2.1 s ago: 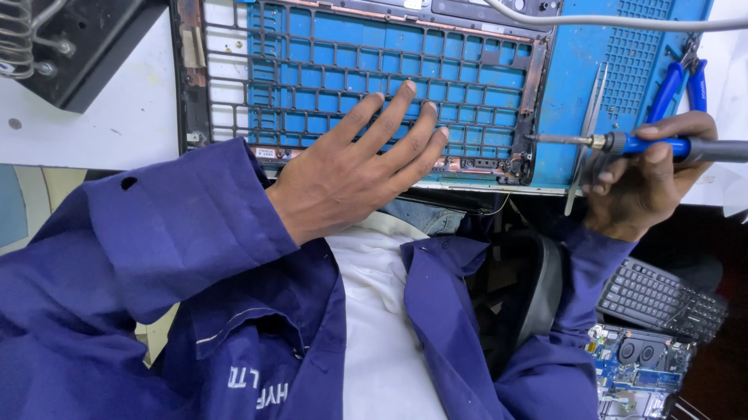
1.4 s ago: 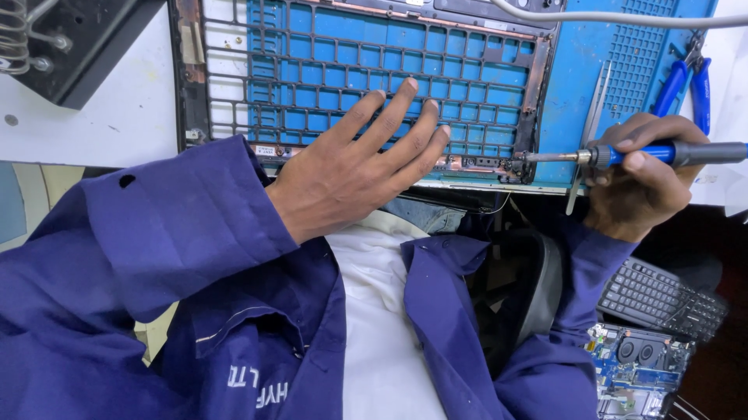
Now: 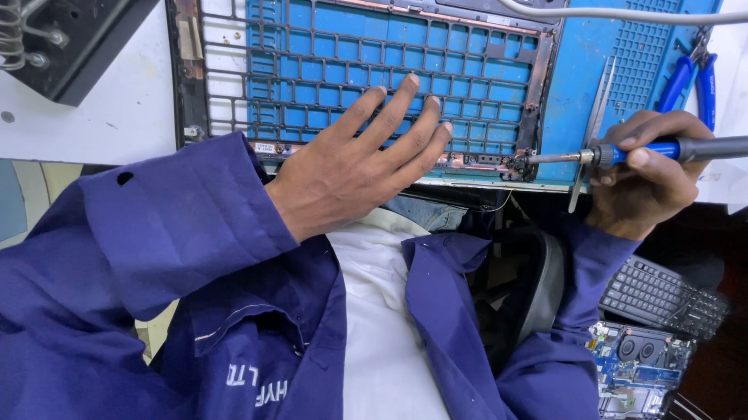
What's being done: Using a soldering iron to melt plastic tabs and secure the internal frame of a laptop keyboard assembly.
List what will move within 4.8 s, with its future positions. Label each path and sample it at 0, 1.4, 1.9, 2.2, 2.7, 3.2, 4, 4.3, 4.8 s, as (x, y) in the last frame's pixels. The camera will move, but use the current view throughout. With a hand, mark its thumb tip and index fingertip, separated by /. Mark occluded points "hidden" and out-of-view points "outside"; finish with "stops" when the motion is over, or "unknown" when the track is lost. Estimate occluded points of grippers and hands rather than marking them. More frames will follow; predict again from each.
blue and black soldering iron: (637, 153) (636, 157) (635, 158) (634, 160) (656, 156) (643, 185) (628, 196) stops
right hand: (629, 150)/(630, 143) (626, 155)/(628, 146) (623, 157)/(626, 151) (622, 159)/(624, 153) (667, 154)/(659, 141) (624, 181)/(629, 176) (601, 190)/(612, 188) (605, 186)/(615, 183) (609, 184)/(615, 185)

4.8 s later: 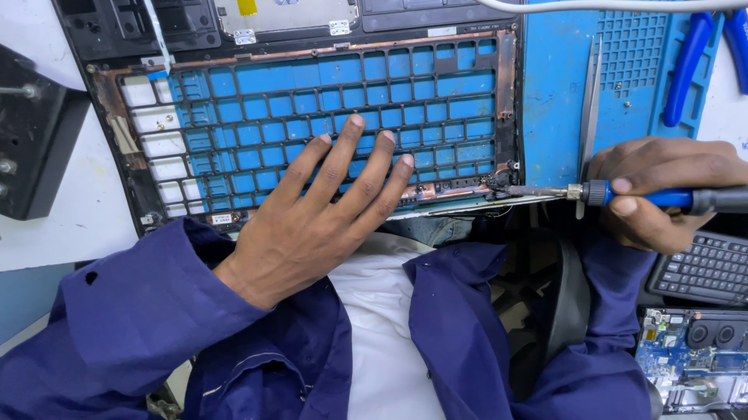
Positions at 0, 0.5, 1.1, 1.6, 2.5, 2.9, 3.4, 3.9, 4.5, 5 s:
blue and black soldering iron: (640, 196) (638, 198) (650, 192) (646, 190) (382, 328) (382, 329) (371, 197) (360, 186) (359, 183) (353, 184)
metal tweezers: (589, 125) (589, 125) (589, 125) (589, 125) (589, 125) (589, 125) (609, 141) (523, 222) stops
left hand: (390, 194)/(408, 159) (388, 194)/(408, 161) (390, 194)/(408, 159) (393, 195)/(409, 160) (372, 390)/(389, 338) (318, 356)/(313, 325) (325, 270)/(343, 281) (335, 266)/(351, 271) (335, 258)/(352, 268) (332, 260)/(351, 265)
right hand: (614, 189)/(620, 191) (609, 190)/(617, 191) (622, 185)/(629, 182) (621, 183)/(625, 184) (382, 321)/(406, 300) (593, 171)/(627, 174) (609, 131)/(624, 123) (534, 235)/(520, 206) (517, 229)/(512, 222) (530, 227)/(510, 218)

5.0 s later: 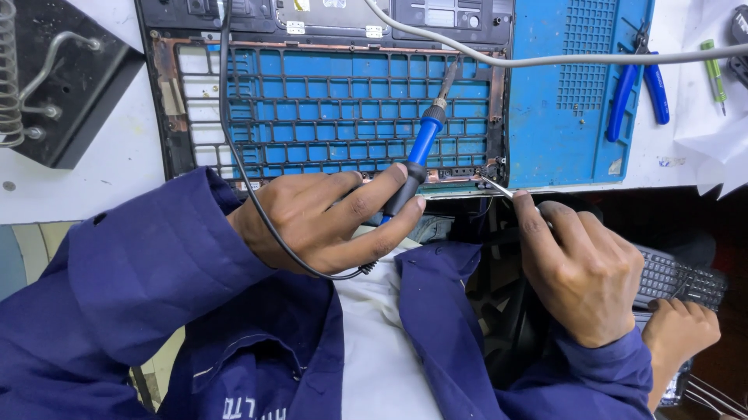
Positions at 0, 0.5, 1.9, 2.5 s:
metal tweezers: (521, 201) (526, 199) (532, 190) (531, 189)
right hand: (534, 201)/(520, 193) (536, 194)/(519, 190) (559, 175)/(532, 182) (570, 179)/(523, 178)

